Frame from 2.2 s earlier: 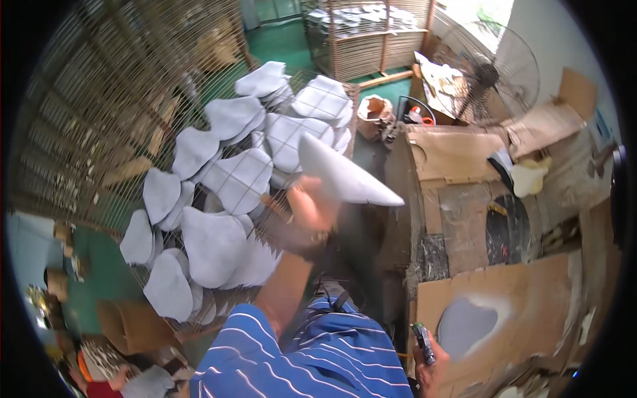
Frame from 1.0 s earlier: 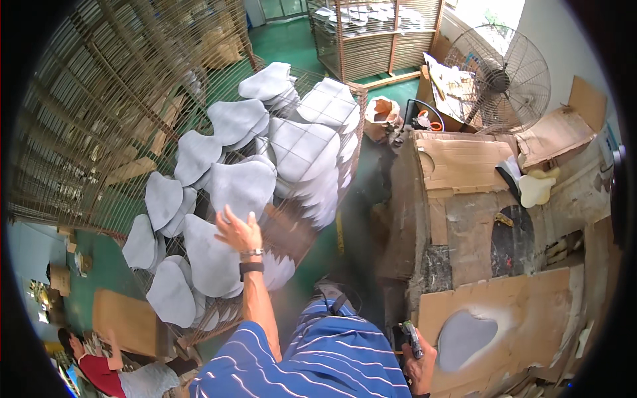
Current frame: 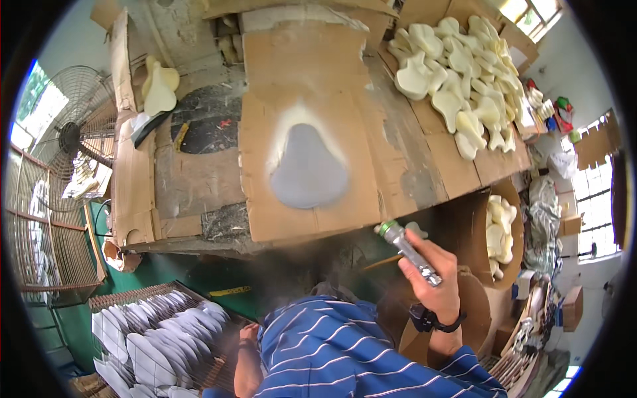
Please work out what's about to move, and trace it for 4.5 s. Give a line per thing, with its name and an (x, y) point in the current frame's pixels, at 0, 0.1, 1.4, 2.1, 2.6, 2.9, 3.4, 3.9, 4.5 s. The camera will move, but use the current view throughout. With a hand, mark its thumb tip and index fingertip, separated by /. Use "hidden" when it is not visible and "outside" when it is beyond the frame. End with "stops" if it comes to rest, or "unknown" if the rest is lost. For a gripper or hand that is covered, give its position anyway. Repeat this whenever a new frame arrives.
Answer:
metal spray gun: (406, 250) (408, 259) (412, 233) (420, 242) (419, 263) (430, 262) (414, 267) (413, 263) (422, 251)
grey fabric saddle cover: (308, 171) (308, 171) (308, 171) (308, 171) (308, 171) (308, 171) (308, 171) (308, 171) (316, 160)
left hand: (256, 323)/(256, 322) (249, 318)/(246, 319) (248, 296)/(246, 293) (252, 294)/(252, 291) (255, 293)/(254, 291) (257, 294)/(256, 291) (257, 288)/(255, 285) (282, 201)/(272, 194) (277, 188)/(266, 183)
right hand: (403, 266)/(408, 234) (408, 274)/(412, 245) (409, 246)/(414, 214) (418, 260)/(424, 227) (420, 276)/(421, 244) (430, 278)/(433, 245) (415, 285)/(418, 253) (425, 286)/(418, 246) (420, 265)/(424, 235)

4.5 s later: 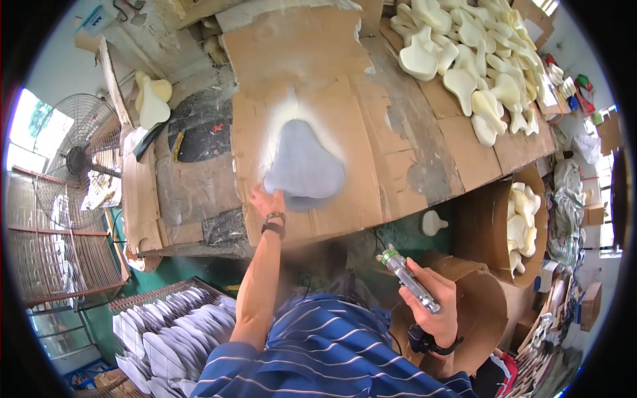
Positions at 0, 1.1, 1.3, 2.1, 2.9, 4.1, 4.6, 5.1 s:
metal spray gun: (406, 278) (298, 298) (276, 304) (240, 318) (326, 217) (356, 161) stops
grey fabric saddle cover: (303, 164) outside outside (149, 387) hidden hidden hidden hidden
left hand: (272, 191)/(259, 187) (170, 334)/(164, 328) (156, 357)/(156, 358) (187, 373)/(182, 360) (220, 288)/(225, 287) (255, 217)/(268, 221) (254, 210)/(266, 213) (253, 219)/(266, 214)
right hand: (404, 291)/(409, 261) (314, 298)/(292, 283) (291, 302)/(270, 290) (256, 317)/(239, 304) (332, 232)/(337, 198) (285, 216)/(276, 199) (297, 205)/(296, 199) (283, 215)/(276, 202)

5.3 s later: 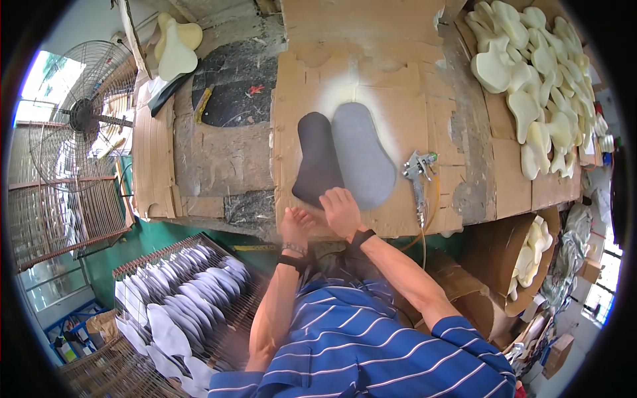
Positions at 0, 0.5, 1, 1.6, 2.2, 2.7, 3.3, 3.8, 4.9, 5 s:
metal spray gun: (417, 175) (417, 175) (417, 175) (417, 175) (416, 168) (453, 243) (407, 366) (407, 372) (400, 361) (400, 358)
grey fabric saddle cover: (317, 162) (347, 165) (352, 162) stops
left hand: (286, 208)/(299, 206) (312, 190)/(318, 188) (332, 199)/(324, 189) (341, 203)/(333, 189) (336, 205)/(330, 189) (317, 197)/(312, 182) (301, 213)/(301, 206) stops
right hand: (327, 208)/(324, 197) (371, 190)/(371, 188) (373, 193)/(377, 200) (381, 187)/(385, 196) (407, 189)/(415, 182) (446, 253)/(449, 251) (403, 376)/(423, 349) (399, 372)/(419, 355) (400, 363)/(413, 340) (398, 361)/(410, 338)

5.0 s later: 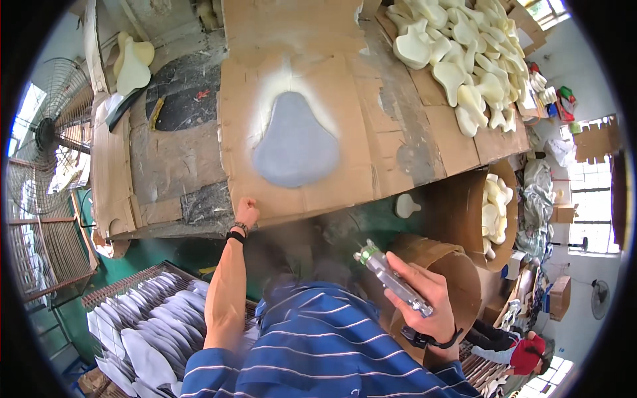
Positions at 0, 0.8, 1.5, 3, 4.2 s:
metal spray gun: (390, 278) (404, 254) (397, 283) (430, 268) (420, 260)
right hand: (390, 295)/(391, 255) (403, 273)/(408, 236) (402, 301)/(399, 262) (424, 286)/(433, 250) (413, 275)/(423, 242)

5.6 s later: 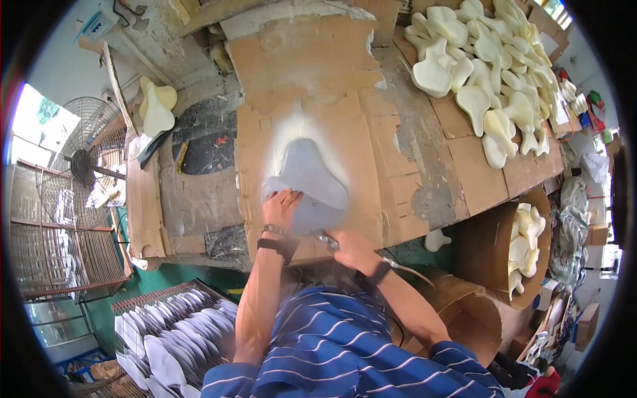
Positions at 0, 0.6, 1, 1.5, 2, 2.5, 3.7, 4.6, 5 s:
metal spray gun: (327, 240) (326, 212) (349, 207) (346, 192) (335, 216) (303, 234) (283, 279) (307, 290) (298, 288)
grey fabric saddle cover: (304, 179) (239, 96) (163, 213) (133, 309) (88, 313) (126, 336) (124, 341) stops
left hand: (285, 191)/(285, 189) (207, 107)/(211, 94) (163, 233)/(160, 223) (139, 324)/(132, 314) (89, 335)/(82, 322) (138, 365)/(141, 362) outside (159, 360)/(150, 361) (155, 358)/(145, 366)
right hand: (332, 251)/(328, 232) (331, 220)/(327, 208) (348, 217)/(355, 201) (350, 202)/(349, 196) (339, 230)/(345, 227) (308, 246)/(310, 240) (292, 286)/(280, 278) (313, 300)/(305, 281) (305, 299)/(296, 280)

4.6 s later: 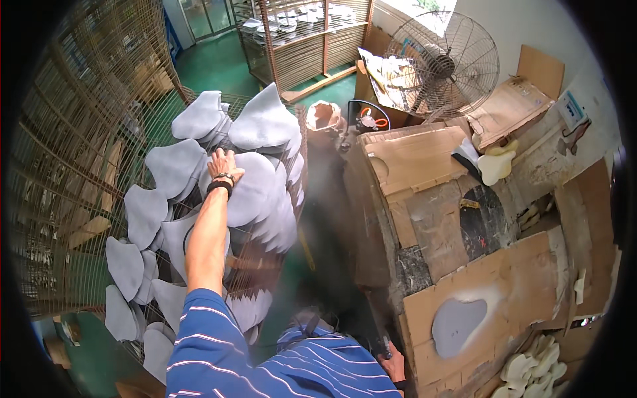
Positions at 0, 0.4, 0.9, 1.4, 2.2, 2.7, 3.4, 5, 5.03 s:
metal spray gun: (384, 347) (388, 341) (393, 338) hidden hidden (379, 326) (396, 335) outside outside
hinged wire rack shelf: (90, 159) (90, 159) (90, 159) (90, 159) hidden (49, 261) (189, 284) (442, 320) (442, 320)
left hand: (238, 172)/(231, 157) (240, 167)/(221, 148) (214, 121)/(199, 108) unknown
right hand: (379, 356)/(390, 343) (381, 351)/(391, 336) (388, 347)/(394, 331) (384, 326)/(380, 320) (371, 327)/(365, 313) (378, 337)/(380, 321) (394, 346)/(394, 331) outside outside

